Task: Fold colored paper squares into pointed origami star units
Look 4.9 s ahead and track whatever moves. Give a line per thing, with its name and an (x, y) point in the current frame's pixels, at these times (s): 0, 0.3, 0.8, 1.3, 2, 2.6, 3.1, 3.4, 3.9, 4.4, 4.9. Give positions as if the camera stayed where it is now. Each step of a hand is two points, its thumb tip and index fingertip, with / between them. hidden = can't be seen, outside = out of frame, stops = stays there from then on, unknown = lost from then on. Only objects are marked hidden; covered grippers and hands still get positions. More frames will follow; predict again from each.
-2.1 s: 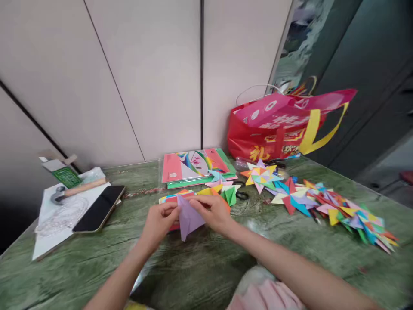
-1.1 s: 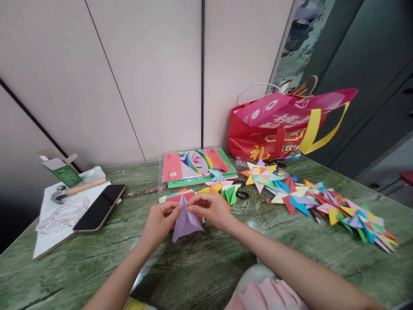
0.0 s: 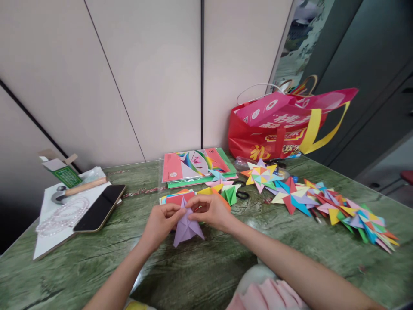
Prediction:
purple origami paper: (187, 226) (186, 228) (186, 230) (186, 230) (188, 231) (188, 235) (190, 235) (188, 232) (190, 228) (185, 223) (167, 206)
left hand: (189, 211)/(189, 214) (190, 213)/(188, 220) (190, 212)/(186, 222) (191, 213)/(186, 224) (193, 218)/(188, 228) (195, 222)/(189, 232) (195, 221)/(190, 230) (193, 217)/(188, 226) (191, 213)/(187, 221) (187, 209)/(184, 217) (165, 195)/(163, 201)
right hand: (188, 220)/(187, 209) (188, 222)/(186, 210) (187, 223)/(186, 212) (187, 224)/(187, 212) (187, 215)/(190, 210) (187, 209)/(192, 212) (188, 208)/(192, 213) (187, 209)/(190, 212) (188, 210)/(191, 214) (192, 212)/(194, 216) (193, 210)/(195, 214)

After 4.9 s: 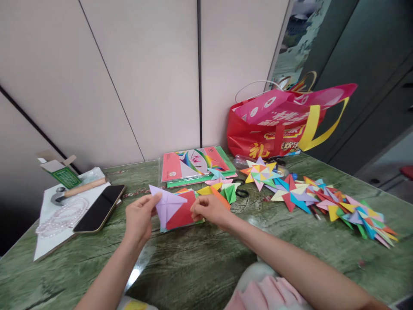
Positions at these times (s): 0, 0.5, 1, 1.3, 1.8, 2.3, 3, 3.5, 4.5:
purple origami paper: (166, 205) (184, 220) (186, 224) (184, 219) (183, 221) (184, 219) (187, 219) stops
left hand: (164, 195)/(162, 200) (184, 207)/(178, 200) (186, 211)/(180, 209) (185, 210)/(180, 207) (184, 211)/(183, 205) (186, 209)/(185, 205) (184, 204)/(188, 203) (184, 205)/(183, 204) (186, 207)/(184, 211)
right hand: (193, 209)/(194, 212) (185, 208)/(185, 204) (186, 215)/(187, 211) (185, 214)/(192, 209) (184, 213)/(187, 210) (188, 207)/(189, 212) (189, 207)/(189, 205) (193, 206)/(189, 205) (190, 209)/(186, 209)

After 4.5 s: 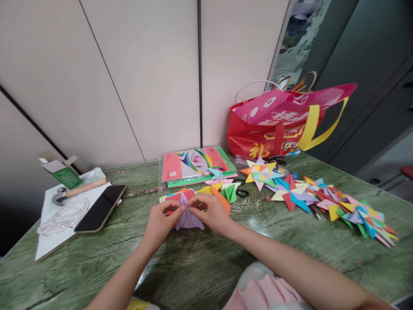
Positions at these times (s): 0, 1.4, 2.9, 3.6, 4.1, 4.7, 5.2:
purple origami paper: (187, 215) (186, 216) (191, 227) (191, 230) (190, 230) (189, 230) (189, 224)
left hand: (186, 207)/(184, 211) (185, 206)/(185, 203) (198, 220)/(182, 232) (198, 221)/(188, 233) (198, 220)/(194, 229) (197, 217)/(192, 229) (193, 214)/(182, 228)
right hand: (190, 209)/(187, 209) (188, 212)/(186, 206) (187, 214)/(189, 211) (193, 192)/(190, 210) (188, 205)/(187, 203) (192, 198)/(189, 200) (189, 205)/(191, 206)

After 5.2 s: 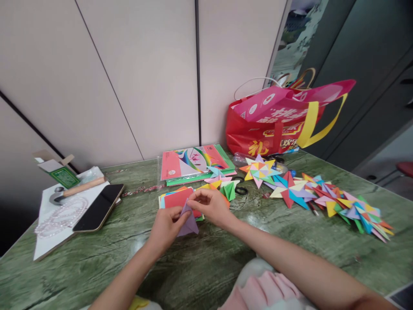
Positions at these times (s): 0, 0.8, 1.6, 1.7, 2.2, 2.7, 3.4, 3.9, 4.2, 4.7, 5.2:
purple origami paper: (188, 222) (182, 219) (181, 215) (181, 214) (184, 203) (184, 207) (185, 202) (190, 205) stops
left hand: (192, 212)/(180, 226) (188, 209)/(188, 207) (189, 215)/(190, 213) (189, 214)/(189, 212) (191, 213)/(192, 205) (191, 213)/(195, 211) (193, 213)/(193, 208) (192, 220)/(200, 208) (190, 223)/(201, 209) (189, 219)/(198, 205) (193, 223)/(197, 199)
right hand: (188, 203)/(190, 204) (188, 211)/(186, 209) (188, 215)/(190, 210) (188, 214)/(191, 209) (188, 206)/(194, 202) (189, 207)/(185, 201) (188, 206)/(188, 206) (198, 209)/(191, 198) (202, 207)/(193, 197) (201, 206)/(191, 192) (195, 192)/(194, 197)

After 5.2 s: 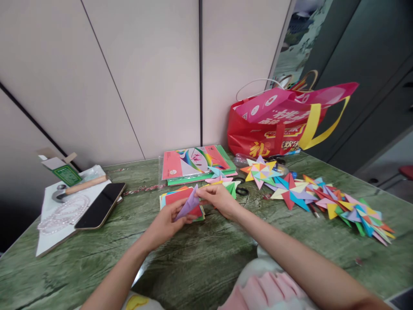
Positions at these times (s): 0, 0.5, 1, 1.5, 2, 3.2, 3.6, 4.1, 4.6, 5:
purple origami paper: (189, 205) (187, 219) (184, 215) (183, 215) (181, 212) (179, 211) (182, 213) (186, 216) (184, 219) (185, 222)
left hand: (194, 222)/(198, 198) (191, 209)/(195, 198) (190, 208)/(191, 197) (184, 210)/(187, 198) (188, 213)/(190, 201) (185, 205)/(186, 202) (189, 209)/(191, 205) (186, 206)/(183, 202) stops
right hand: (197, 192)/(195, 197) (191, 222)/(186, 207) (192, 215)/(187, 203) (199, 201)/(186, 205) (193, 211)/(189, 209) (191, 204)/(184, 195) (189, 213)/(182, 201) (191, 209)/(183, 197) (190, 209)/(182, 201) (190, 210)/(183, 205)

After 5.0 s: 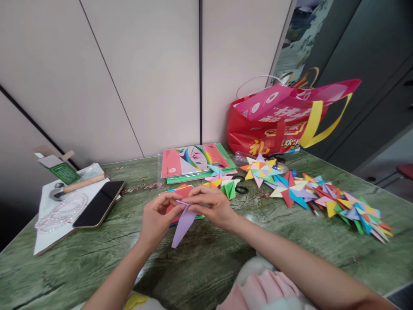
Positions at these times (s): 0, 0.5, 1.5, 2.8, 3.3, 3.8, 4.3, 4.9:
purple origami paper: (184, 220) (186, 221) (183, 221) (185, 196) (187, 197) (186, 196) (187, 199) (185, 202)
left hand: (186, 205)/(182, 199) (185, 205)/(184, 199) (185, 206)/(185, 208) (184, 208)/(188, 202) (183, 201)/(179, 190) (184, 203)/(178, 194) (186, 204)/(182, 202) (185, 203)/(183, 207)
right hand: (189, 209)/(182, 203) (189, 209)/(186, 204) (189, 210)/(188, 208) (190, 203)/(191, 189) (189, 207)/(190, 199) (188, 207)/(190, 201) (186, 212)/(186, 203) (186, 211)/(185, 208)

